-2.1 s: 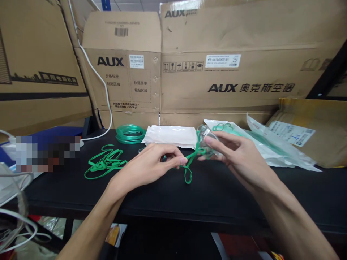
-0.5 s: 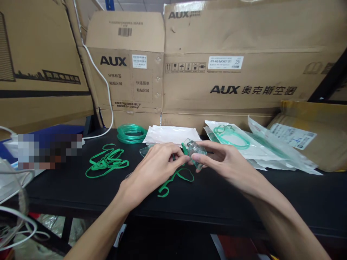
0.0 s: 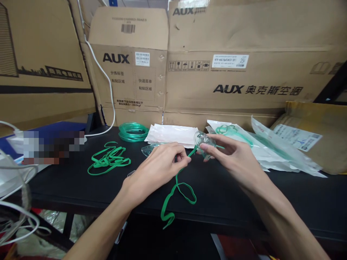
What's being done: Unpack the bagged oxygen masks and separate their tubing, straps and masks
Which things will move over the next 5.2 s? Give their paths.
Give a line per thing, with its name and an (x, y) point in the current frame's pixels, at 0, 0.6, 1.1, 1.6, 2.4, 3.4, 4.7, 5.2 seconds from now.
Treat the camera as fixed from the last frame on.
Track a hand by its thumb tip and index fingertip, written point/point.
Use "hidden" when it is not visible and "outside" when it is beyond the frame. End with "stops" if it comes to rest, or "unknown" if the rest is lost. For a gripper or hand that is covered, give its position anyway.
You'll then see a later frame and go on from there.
clear oxygen mask: (204, 145) (199, 148) (221, 135) (188, 191) (194, 172) (206, 157) (199, 151) (196, 150)
green elastic strap: (177, 188) (167, 187) (165, 189) (164, 196) (192, 203) (109, 151) (110, 155) (110, 155)
metal nose clip: hidden hidden hidden (180, 184) (192, 167) (200, 150) (191, 148) (191, 145)
left hand: (189, 158)/(185, 165) (188, 152)/(186, 158) (182, 152)/(181, 157) (180, 156)/(181, 158) (191, 187)/(177, 180) (117, 150)/(108, 151) (190, 147)/(196, 150) (190, 146)/(197, 143)
right hand: (198, 146)/(199, 137) (194, 149)/(195, 140) (213, 134)/(219, 129) (184, 196)/(180, 184) (190, 171)/(190, 169) (204, 155)/(201, 150) (200, 153)/(196, 143) (199, 147)/(193, 139)

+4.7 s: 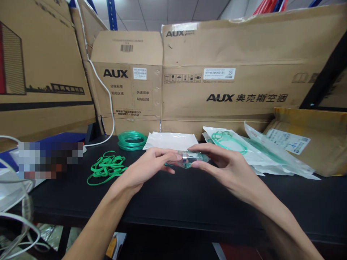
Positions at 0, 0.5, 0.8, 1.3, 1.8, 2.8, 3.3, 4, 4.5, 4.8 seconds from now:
clear oxygen mask: (192, 159) (190, 158) (189, 162) (191, 158) (190, 159) (194, 168) (195, 164) (188, 182) (186, 175) (187, 176)
metal nose clip: (184, 156) (184, 153) (185, 157) (190, 151) (189, 149) (187, 161) (183, 159) (182, 180) (181, 195) hidden
left hand: (184, 155)/(190, 158) (183, 155)/(191, 151) (184, 157)/(191, 154) (190, 153)/(187, 153) (190, 154)/(190, 157) (191, 173)/(194, 155) (187, 167)/(191, 153) (186, 162)/(188, 149) (180, 194)/(186, 189) (165, 181)/(164, 186)
right hand: (192, 161)/(189, 151) (192, 156)/(187, 147) (189, 158)/(183, 149) (190, 152)/(186, 145) (191, 154)/(185, 145) (191, 159)/(187, 153) (192, 168)/(188, 156) (193, 187)/(185, 171) (189, 181)/(185, 164) (190, 180)/(186, 164)

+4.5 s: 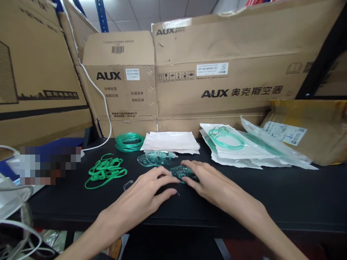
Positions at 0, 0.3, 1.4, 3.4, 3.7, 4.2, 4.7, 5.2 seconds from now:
clear oxygen mask: (183, 173) (184, 174) (173, 152) (172, 157) stops
white and clear packaging bag: (229, 142) (229, 142) (229, 142) (229, 142) (234, 141) (224, 131) (134, 109) (145, 125)
coiled green tubing: (228, 139) (228, 139) (228, 139) (228, 139) (235, 139) (221, 131) (139, 110) (148, 123)
left hand: (177, 192)/(182, 187) (162, 180)/(161, 186) (162, 151)/(168, 141) (164, 152)/(167, 150) (162, 152)/(167, 150) (161, 150)/(166, 146) (143, 118)/(156, 119) (136, 119)/(139, 119)
right hand: (186, 179)/(182, 163) (186, 178)/(183, 163) (176, 154)/(174, 145) (188, 129)/(190, 129) (206, 136)/(209, 130) (211, 119)/(215, 115) (160, 121)/(150, 114) (194, 113)/(189, 118)

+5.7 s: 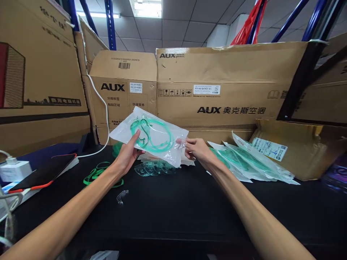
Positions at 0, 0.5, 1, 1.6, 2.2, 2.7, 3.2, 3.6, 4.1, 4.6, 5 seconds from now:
white and clear packaging bag: (151, 136) (153, 137) (167, 140) (159, 140) (169, 149) (168, 150) (169, 150) (170, 151) (175, 151) (172, 151) (170, 151)
coiled green tubing: (153, 135) (157, 138) (173, 139) (216, 127) (226, 119) (233, 127) (227, 173) (206, 206) (201, 207) (196, 207) (192, 209)
clear oxygen mask: (141, 131) (144, 131) (160, 138) (198, 127) (204, 122) (201, 130) (193, 173) (178, 195) (175, 196) (175, 195) (170, 203)
green elastic strap: (139, 129) (143, 129) (158, 139) (189, 130) (195, 126) (191, 145) (181, 195) (167, 224) (167, 228) (167, 227) (168, 233)
left hand: (142, 130)/(144, 132) (146, 133)/(146, 133) (141, 138)/(142, 138) (138, 140)/(139, 139) (151, 142)/(148, 138) (158, 139)/(158, 138) (150, 160)/(157, 154) (162, 150)/(167, 144) (180, 159)/(177, 154) (183, 156)/(178, 151) (190, 159)/(181, 162)
right hand: (176, 142)/(180, 149) (168, 149)/(170, 148) (188, 135)/(188, 137) (229, 121)/(230, 124) (241, 113)/(239, 117) (261, 120)/(259, 121) (255, 162)/(245, 162) (224, 193)/(218, 197) (220, 193)/(215, 192) (192, 208)/(195, 214) (190, 209)/(193, 212)

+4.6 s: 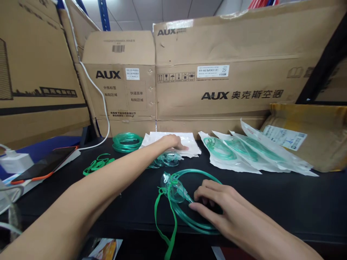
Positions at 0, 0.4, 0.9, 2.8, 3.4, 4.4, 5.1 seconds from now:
coiled green tubing: (197, 201) (192, 203) (196, 199) (203, 201) (204, 198) (198, 129) (124, 131)
clear oxygen mask: (173, 187) (168, 196) (173, 198) (162, 176) hidden (188, 189) (188, 189)
green elastic strap: (165, 220) (165, 225) (170, 224) (187, 206) stops
left hand: (185, 147)/(180, 142) (191, 149)/(182, 153) (196, 191)/(183, 205) (195, 198)/(199, 202) (202, 213)/(194, 211) (188, 117)/(184, 122) (112, 125)/(118, 126)
right hand: (192, 202)/(196, 207) (190, 202)/(193, 205) (187, 194)/(191, 199) (219, 204)/(219, 213) (232, 202)/(214, 201) (219, 110)/(216, 111) (129, 135)/(128, 130)

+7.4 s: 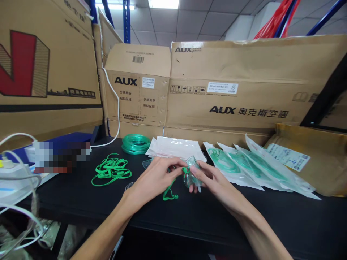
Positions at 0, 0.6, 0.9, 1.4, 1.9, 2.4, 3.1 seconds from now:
clear oxygen mask: (192, 174) (196, 172) (197, 174) (193, 174) (195, 175) (214, 167) (185, 190)
green elastic strap: (173, 186) (174, 180) (171, 191) (173, 195) (172, 193) (178, 174) (169, 187)
left hand: (184, 169)/(192, 171) (188, 175)/(188, 165) (178, 170)/(176, 175) (186, 172)/(182, 175) (188, 175)/(183, 175) (181, 172)/(179, 176) (175, 190)/(173, 181)
right hand: (190, 166)/(185, 172) (193, 167)/(192, 173) (193, 167)/(193, 171) (191, 172)/(188, 169) (192, 176)/(186, 166) (207, 165)/(207, 162) (181, 190)/(176, 181)

